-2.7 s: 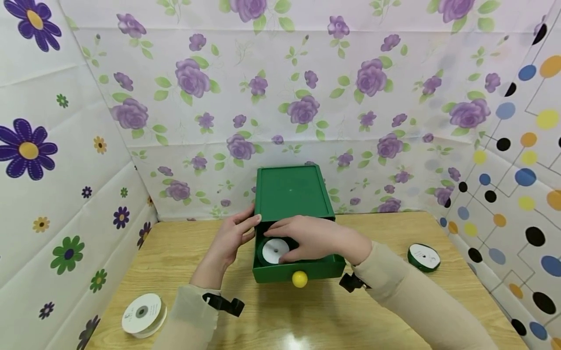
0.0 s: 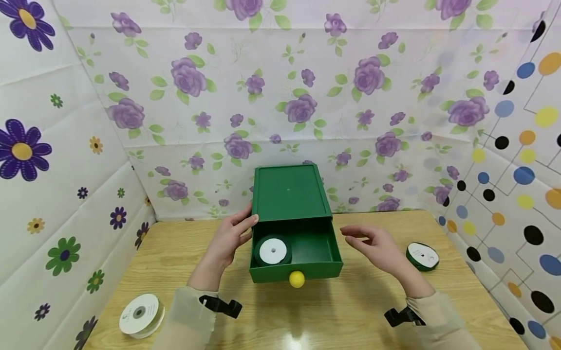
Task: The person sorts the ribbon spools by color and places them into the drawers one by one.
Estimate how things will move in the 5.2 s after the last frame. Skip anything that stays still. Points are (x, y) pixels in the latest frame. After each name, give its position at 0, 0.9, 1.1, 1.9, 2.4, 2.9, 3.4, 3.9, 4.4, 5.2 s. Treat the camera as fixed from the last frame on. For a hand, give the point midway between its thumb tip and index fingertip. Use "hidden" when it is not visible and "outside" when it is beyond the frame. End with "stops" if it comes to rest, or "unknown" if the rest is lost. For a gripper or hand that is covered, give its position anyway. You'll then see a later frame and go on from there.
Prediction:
green ribbon spool with large printed white disc: (422, 257) (422, 257) (422, 256) (422, 255) (422, 255) (421, 256) (421, 257) (420, 256) (420, 256) (410, 252)
right hand: (339, 233) (366, 239) (376, 238) (406, 250) (407, 251) (407, 251) (407, 252) (408, 253) (408, 253) (398, 246)

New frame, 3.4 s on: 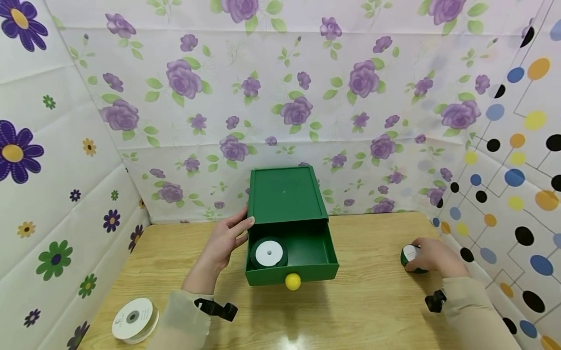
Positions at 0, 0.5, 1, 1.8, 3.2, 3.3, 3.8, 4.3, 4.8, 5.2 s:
green ribbon spool with large printed white disc: (415, 258) (415, 257) (415, 257) (405, 253) (365, 246) (365, 242) (358, 231) (350, 228) (336, 227) (325, 228)
right hand: (402, 254) (403, 254) (403, 254) (393, 247) (355, 240) (356, 236) (351, 226) (344, 223) (330, 221) (318, 222)

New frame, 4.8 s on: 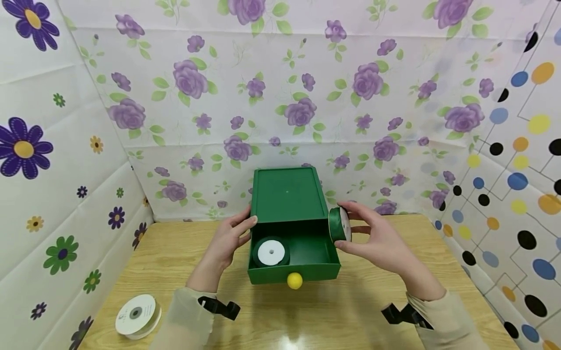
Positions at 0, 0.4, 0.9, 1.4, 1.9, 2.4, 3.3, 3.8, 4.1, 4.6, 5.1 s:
green ribbon spool with large printed white disc: (339, 227) (327, 227) (317, 234) (314, 239) (310, 242) (309, 247) stops
right hand: (333, 222) (320, 222) (308, 228) (303, 237) (301, 241) (301, 244) (300, 248) (300, 249) (298, 248) (340, 226) (340, 252)

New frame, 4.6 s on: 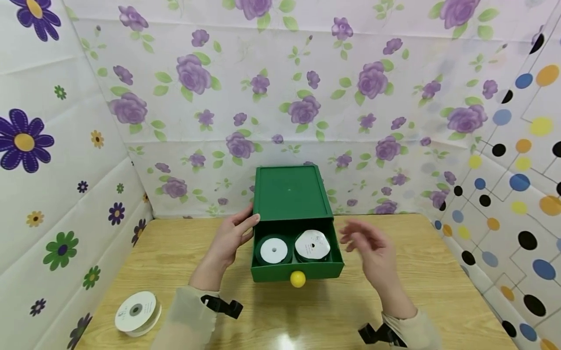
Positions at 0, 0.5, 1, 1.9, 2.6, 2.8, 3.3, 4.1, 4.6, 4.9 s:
green ribbon spool with small plain white disc: (273, 251) (273, 251) (273, 251) (274, 243) (273, 226) hidden hidden hidden hidden hidden
green ribbon spool with large printed white disc: (312, 247) (312, 247) (312, 247) (311, 240) (308, 223) hidden hidden hidden hidden hidden
green drawer with yellow knob: (295, 261) (295, 261) (295, 261) (295, 252) (293, 236) (294, 233) (294, 229) stops
right hand: (344, 225) (342, 251) (303, 292) (286, 272) (287, 247) (287, 241) (286, 235) (289, 236) (323, 216) (330, 190)

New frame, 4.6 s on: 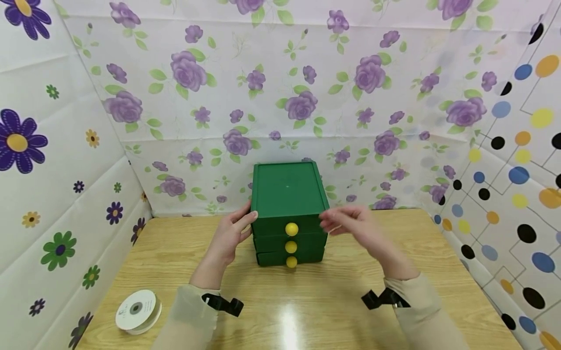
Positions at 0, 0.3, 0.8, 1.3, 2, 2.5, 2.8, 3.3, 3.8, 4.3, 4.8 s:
green drawer with yellow knob: (290, 243) (290, 243) (290, 243) (290, 243) (290, 243) (290, 243) (292, 244) (293, 253) (294, 263) (295, 267) (295, 268)
right hand: (320, 213) (327, 186) (316, 191) stops

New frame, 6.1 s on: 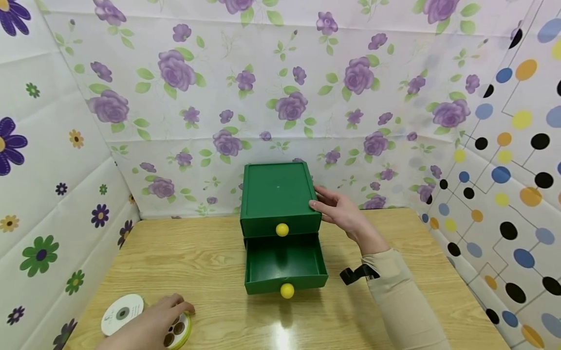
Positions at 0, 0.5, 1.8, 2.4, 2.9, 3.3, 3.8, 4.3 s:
yellow ribbon spool: (172, 330) (172, 328) (282, 256) (287, 258) stops
left hand: (192, 325) (189, 326) (288, 254) (291, 256) (289, 259) (288, 260) (286, 263) (285, 263)

